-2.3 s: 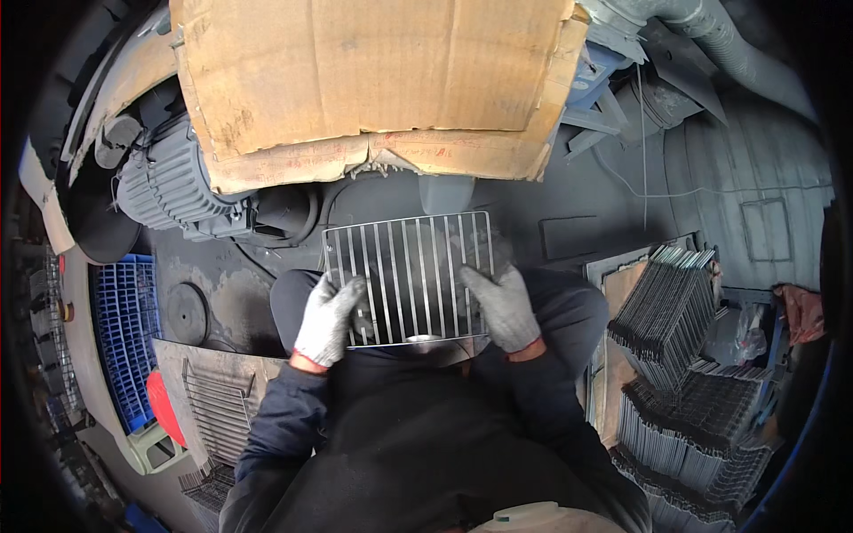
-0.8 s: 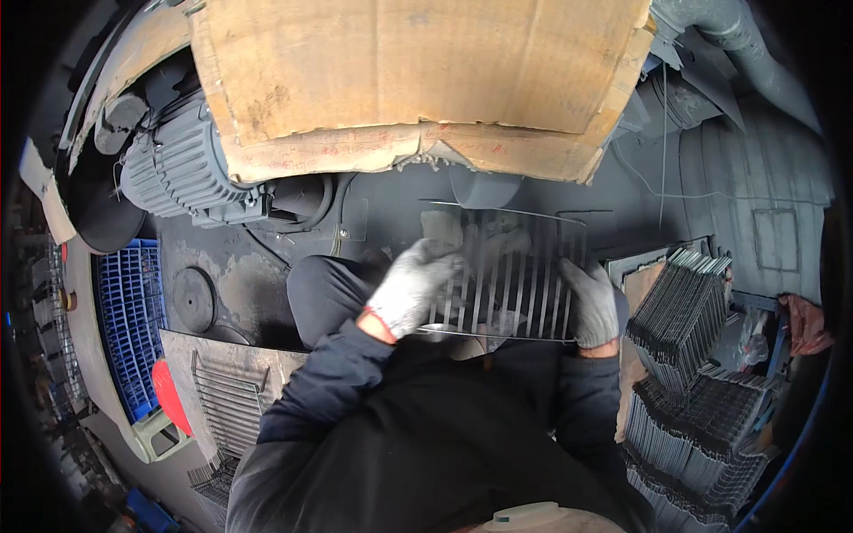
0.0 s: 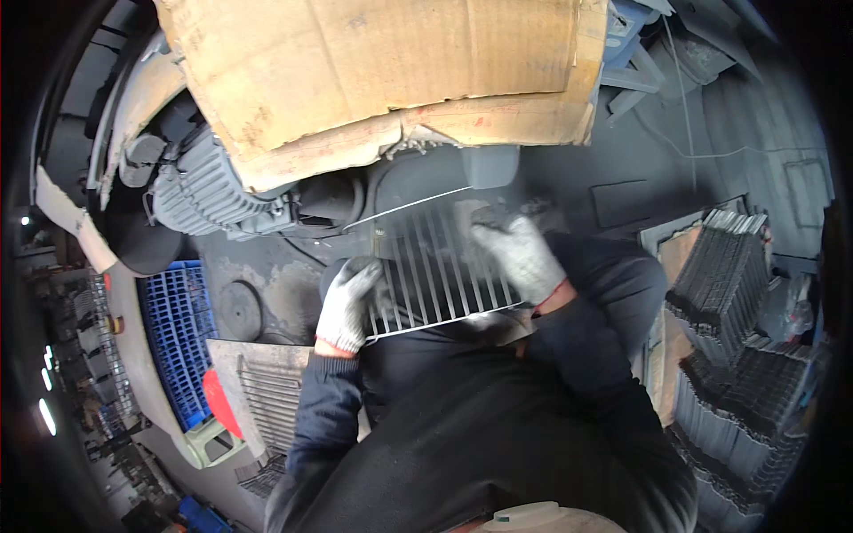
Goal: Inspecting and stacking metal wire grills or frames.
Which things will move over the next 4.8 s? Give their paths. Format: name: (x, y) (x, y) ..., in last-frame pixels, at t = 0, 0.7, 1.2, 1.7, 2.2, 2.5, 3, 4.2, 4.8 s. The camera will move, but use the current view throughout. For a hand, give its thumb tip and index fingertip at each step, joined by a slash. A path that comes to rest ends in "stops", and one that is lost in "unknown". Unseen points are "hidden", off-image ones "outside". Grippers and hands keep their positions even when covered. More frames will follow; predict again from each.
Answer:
metal wire grill: (433, 264) (446, 296) (451, 312) (453, 318) (452, 300) (486, 271) (478, 247) (457, 257) (480, 245)
left hand: (373, 265)/(375, 261) (394, 322)/(382, 318) (397, 336)/(387, 329) (396, 329)/(389, 325) (395, 318)/(391, 312) (435, 265)/(433, 263) (429, 238)/(426, 234) (412, 246)/(413, 245) (419, 236)/(425, 232)
right hand: (476, 232)/(469, 220) (512, 288)/(510, 269) (512, 300)/(514, 283) (507, 314)/(507, 295) (507, 296)/(506, 273) (540, 245)/(540, 232) (527, 213)/(531, 202) (510, 222)/(508, 210) (540, 222)/(535, 205)

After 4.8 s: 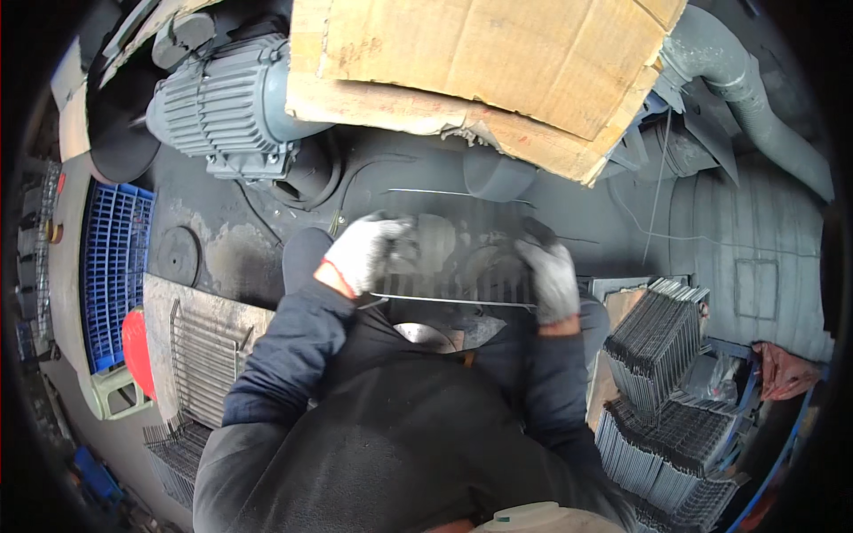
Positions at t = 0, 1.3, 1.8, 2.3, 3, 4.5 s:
metal wire grill: (460, 249) (455, 322) (455, 327) (460, 300) (514, 257) (456, 268)
left hand: (408, 224)/(413, 224) (395, 321)/(392, 306) (405, 336)/(400, 327) (397, 306)/(370, 266) (451, 301)/(451, 276) (394, 254)/(406, 249)
right hand: (517, 244)/(515, 229) (507, 323)/(521, 304) (525, 319)/(518, 312) (512, 307)/(520, 293) (510, 301)/(514, 287) (517, 287)/(512, 264)

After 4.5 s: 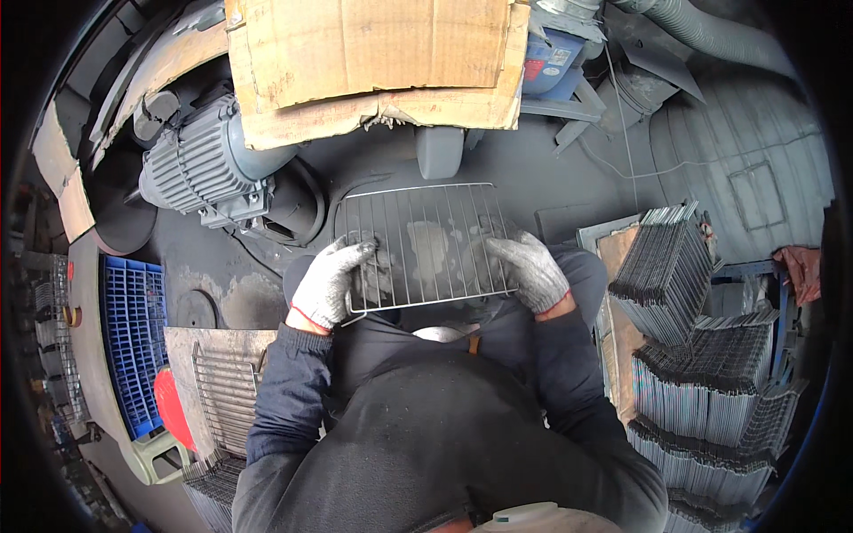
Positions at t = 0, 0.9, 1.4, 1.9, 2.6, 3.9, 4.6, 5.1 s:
metal wire grill: (426, 247) (440, 212) (396, 214) (533, 262) (716, 277) (704, 288) (705, 291) hidden
metal wire grill: (227, 396) (227, 396) (227, 396) (227, 396) (227, 396) (227, 396) (227, 396) (255, 361)
left hand: (365, 246)/(377, 241) (389, 213)/(403, 209) (334, 216)/(348, 208) (473, 261)/(487, 238) (439, 280)/(441, 274) (316, 292)/(307, 275) (178, 394)/(168, 393) (189, 328)/(169, 298)
right hand: (492, 250)/(482, 230) (515, 227)/(505, 212) (466, 217)/(453, 211) (601, 283)/(606, 256) (713, 317)/(721, 298) (672, 320)/(685, 302) (680, 299)/(687, 302) (645, 274)/(661, 271)

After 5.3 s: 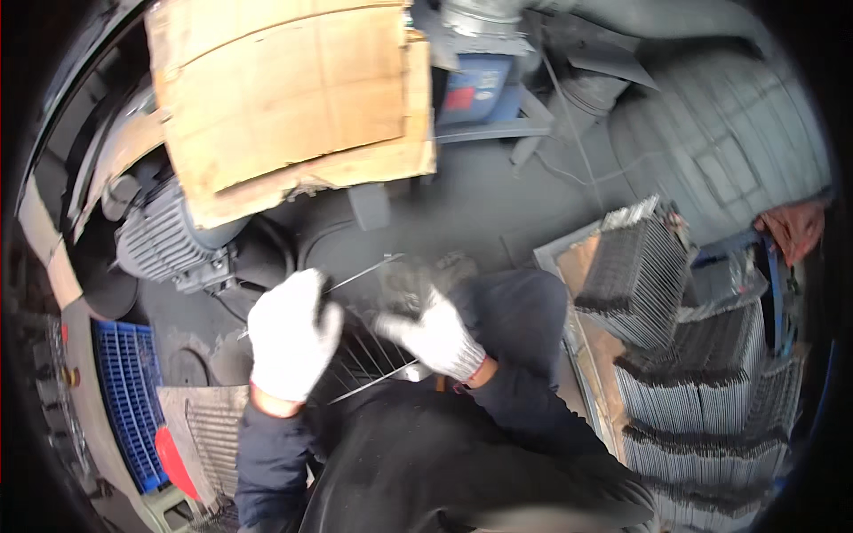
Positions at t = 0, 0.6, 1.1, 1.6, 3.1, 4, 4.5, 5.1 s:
metal wire grill: (367, 333) (392, 294) (378, 304) (371, 306) (397, 305) (384, 300) (366, 309) (352, 307)
left hand: (323, 301)/(319, 279) (337, 281)/(339, 278) (320, 289)/(324, 289) (310, 285)/(312, 288) (347, 322)/(327, 287) (332, 288)/(329, 287) (310, 295)/(313, 296) (292, 288)/(299, 283)
right hand: (381, 321)/(393, 284) (422, 257)/(417, 250) (403, 269)/(402, 259) (393, 266)/(390, 258) (398, 319)/(394, 291) (417, 268)/(414, 258) (403, 275)/(398, 270) (389, 275)/(384, 270)

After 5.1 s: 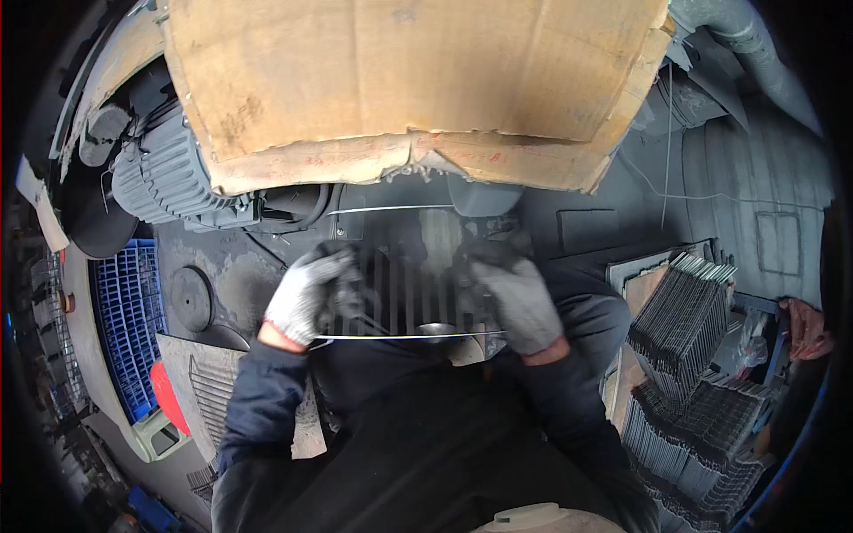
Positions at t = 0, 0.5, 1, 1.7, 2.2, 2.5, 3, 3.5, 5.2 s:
metal wire grill: (407, 273) (381, 286) (457, 350) (743, 350) (730, 353) (718, 349) hidden hidden hidden
metal wire grill: (216, 397) (216, 397) (216, 397) (216, 397) (216, 397) (224, 403) (427, 324) (501, 275) (418, 270)
left hand: (349, 257)/(358, 249) (312, 279)/(317, 270) (305, 368)/(294, 336) (182, 365)/(172, 365) (170, 390)/(169, 389) (157, 387)/(148, 374) (456, 341)/(468, 328) (461, 268)/(459, 259) (388, 254)/(394, 248)
right hand: (479, 270)/(471, 259) (440, 277)/(431, 267) (552, 346)/(551, 319) (719, 392)/(728, 388) (710, 381)/(723, 365) (684, 381)/(700, 369) (470, 343)/(468, 313) (568, 266)/(559, 257) (518, 254)/(506, 246)

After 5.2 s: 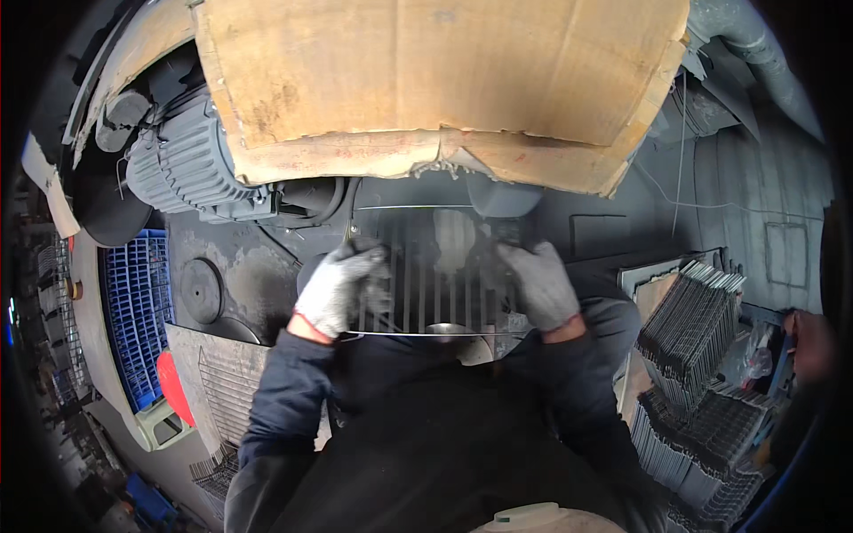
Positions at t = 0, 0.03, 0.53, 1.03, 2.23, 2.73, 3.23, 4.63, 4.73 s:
metal wire grill: (429, 270) (427, 271) (442, 270) (416, 311) (491, 249) (490, 293) (438, 276) (511, 281) (454, 278)
left hand: (401, 253)/(407, 247) (386, 252)/(393, 248) (387, 262)/(394, 256) (350, 342)/(338, 334) (429, 337)/(407, 294) (451, 298)/(446, 291) (389, 276)/(387, 269) (456, 261)/(456, 261) (402, 263)/(407, 261)
right hand: (529, 255)/(516, 248) (514, 257)/(504, 246) (513, 251)/(502, 245) (491, 337)/(485, 322) (545, 343)/(551, 309) (565, 305)/(560, 278) (510, 268)/(502, 263) (573, 272)/(567, 262) (526, 263)/(518, 256)

